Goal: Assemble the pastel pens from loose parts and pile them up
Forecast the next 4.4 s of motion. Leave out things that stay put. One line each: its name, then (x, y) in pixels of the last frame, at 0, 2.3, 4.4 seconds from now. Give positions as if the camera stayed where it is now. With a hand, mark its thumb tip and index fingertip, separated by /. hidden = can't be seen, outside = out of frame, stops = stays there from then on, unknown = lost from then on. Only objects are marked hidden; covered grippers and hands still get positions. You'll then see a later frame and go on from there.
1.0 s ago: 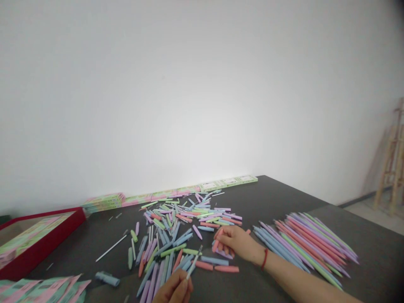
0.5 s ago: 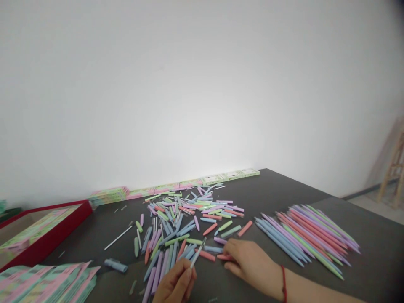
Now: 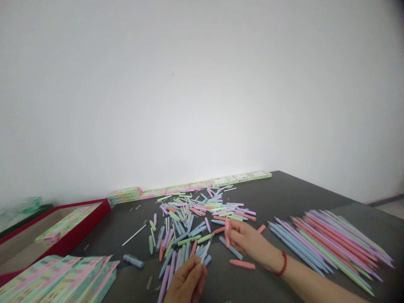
white pen refill: (205, 252) (225, 267) (226, 277)
left hand: (205, 262)/(203, 277) (197, 281)/(205, 280) (213, 265)/(216, 275)
right hand: (222, 232)/(226, 244) (238, 268)/(234, 271) (239, 299)/(236, 294)

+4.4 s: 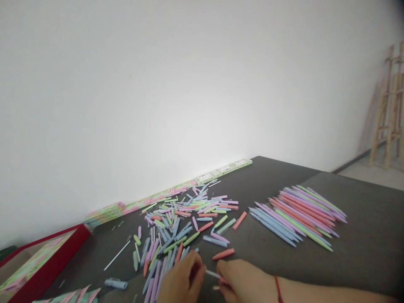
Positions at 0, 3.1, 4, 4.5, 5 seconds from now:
pink pen body: hidden (226, 246) (229, 264) (228, 284) (229, 296)
white pen refill: (213, 274) (216, 237) (213, 262) (219, 285) hidden
left hand: (199, 266)/(202, 274) (197, 286)/(199, 289) unknown
right hand: (227, 290)/(224, 286) (218, 248)/(228, 256) (223, 270)/(215, 270) (227, 286)/(226, 287) outside/(215, 291)

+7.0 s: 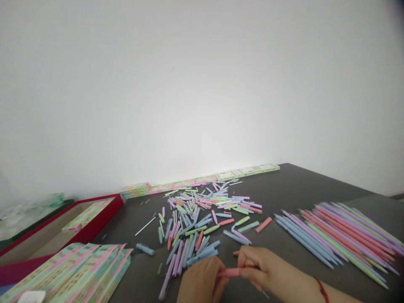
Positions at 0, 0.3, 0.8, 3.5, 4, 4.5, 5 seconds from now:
pink pen body: (233, 272) (232, 272) (235, 274) (223, 239) (301, 246) stops
pink pen barrel: hidden hidden hidden hidden (220, 252) (225, 244) (229, 244)
left hand: (217, 280)/(222, 279) (218, 278)/(221, 278) (219, 274)/(222, 280) (214, 256)/(211, 248) (191, 235)/(195, 234) outside (216, 274)/(219, 272)
right hand: (239, 270)/(244, 277) (240, 272)/(242, 279) (239, 266)/(242, 284) (230, 236)/(235, 242) (228, 266)/(225, 269) (229, 251)/(225, 260) (230, 243)/(228, 255)

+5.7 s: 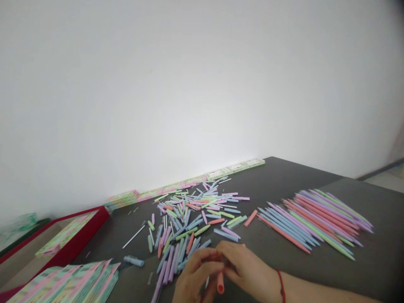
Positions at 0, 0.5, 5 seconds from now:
pink pen barrel: (220, 281) (217, 276) (210, 262)
right hand: (224, 268)/(218, 268) (224, 271)/(215, 276) (214, 258)/(207, 259)

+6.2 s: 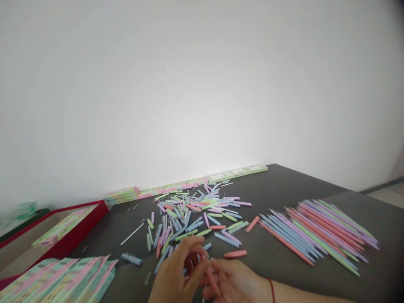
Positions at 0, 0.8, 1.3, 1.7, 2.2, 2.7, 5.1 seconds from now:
pink pen barrel: (212, 280) hidden hidden (213, 270) (186, 281) (182, 267) hidden
white pen refill: hidden (207, 283) (210, 272) (212, 263) (205, 288) (204, 294) hidden
left hand: (203, 257)/(204, 244) (201, 267)/(205, 271) (219, 271)/(220, 276) (219, 266)/(218, 278) (182, 253)/(175, 245) (176, 249)/(168, 243) unknown
right hand: (207, 258)/(200, 273) (220, 264)/(213, 246) (217, 254)/(209, 239) (215, 260)/(209, 266) (208, 270)/(203, 273) (208, 287)/(198, 292) (220, 246)/(223, 243)

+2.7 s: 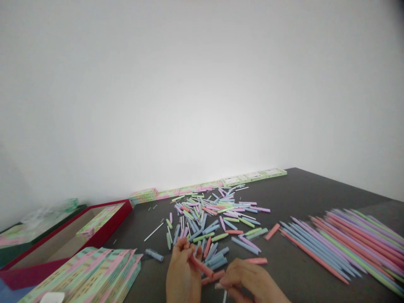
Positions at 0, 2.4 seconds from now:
right hand: (228, 289)/(219, 292) (239, 249)/(242, 248)

